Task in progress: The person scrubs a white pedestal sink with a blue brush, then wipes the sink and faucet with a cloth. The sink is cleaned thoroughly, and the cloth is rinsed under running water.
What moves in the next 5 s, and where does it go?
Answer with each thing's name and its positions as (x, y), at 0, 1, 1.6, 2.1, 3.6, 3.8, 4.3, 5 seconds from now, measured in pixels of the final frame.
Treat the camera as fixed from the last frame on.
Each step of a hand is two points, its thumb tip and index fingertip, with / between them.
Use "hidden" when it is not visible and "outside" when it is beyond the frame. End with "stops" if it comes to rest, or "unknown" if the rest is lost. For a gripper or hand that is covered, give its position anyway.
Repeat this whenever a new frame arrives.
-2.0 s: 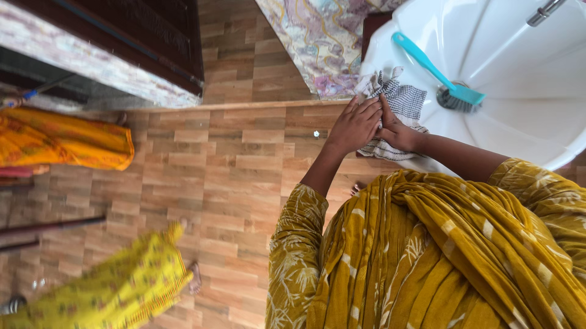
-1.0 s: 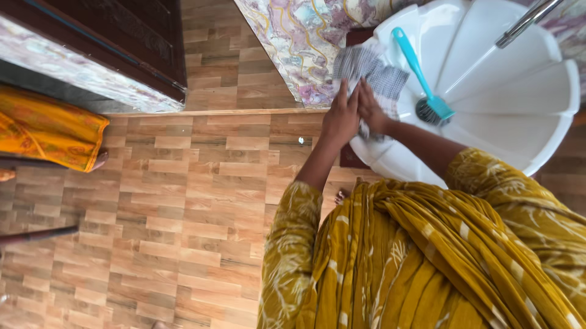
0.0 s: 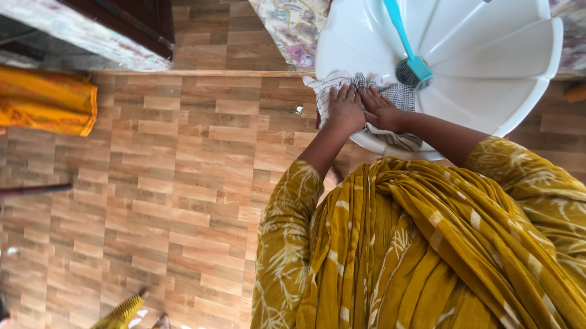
checkered grey-white cloth: (371, 102) (413, 139) (408, 103) (417, 108) (483, 55) (532, 9) outside (510, 17)
left hand: (361, 111)/(357, 90) (426, 164)/(414, 140) (410, 129)/(407, 99) (422, 137)/(412, 109) (482, 90)/(478, 69) (527, 59)/(548, 24) (515, 4)/outside outside
right hand: (364, 117)/(361, 92) (422, 165)/(416, 144) (413, 130)/(412, 103) (418, 139)/(417, 110) (494, 72)/(492, 56) (556, 24)/(554, 6) outside (537, 11)/outside

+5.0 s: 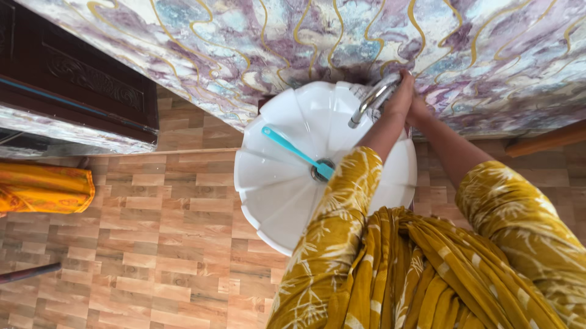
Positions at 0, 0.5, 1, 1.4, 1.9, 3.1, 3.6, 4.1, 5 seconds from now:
checkered grey-white cloth: (377, 102) (369, 60) (352, 84) (355, 71) (375, 85) (349, 133) (352, 121) (352, 123) (351, 139)
left hand: (397, 90)/(402, 76) (351, 81)/(347, 65) (336, 107)/(329, 92) (372, 64)/(366, 54) (389, 70)/(397, 54) (355, 166)/(345, 141) (361, 146)/(351, 121) (364, 147)/(358, 119) (358, 180)/(347, 154)
right hand: (391, 99)/(398, 81) (355, 74)/(352, 59) (341, 98)/(332, 89) (373, 68)/(373, 53) (382, 83)/(388, 69) (347, 153)/(349, 143) (353, 132)/(350, 111) (359, 123)/(359, 100) (351, 159)/(352, 147)

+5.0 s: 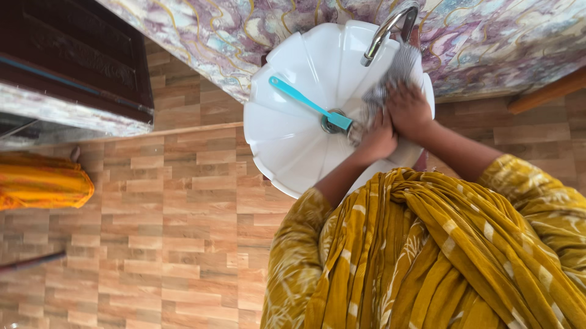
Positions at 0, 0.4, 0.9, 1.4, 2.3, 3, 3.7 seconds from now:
checkered grey-white cloth: (390, 90) (402, 65) (414, 107) (326, 149) (268, 104) (306, 127) (277, 94)
left hand: (396, 133)/(384, 107) (402, 114)/(390, 88) (401, 151)/(398, 129) (331, 174)/(328, 166) (259, 120)/(257, 112) (305, 147)/(305, 144) (286, 110)/(285, 107)
right hand: (391, 110)/(390, 98) (391, 94)/(385, 75) (402, 134)/(406, 121) (337, 175)/(327, 155) (268, 121)/(257, 94) (311, 150)/(303, 131) (293, 109)/(286, 97)

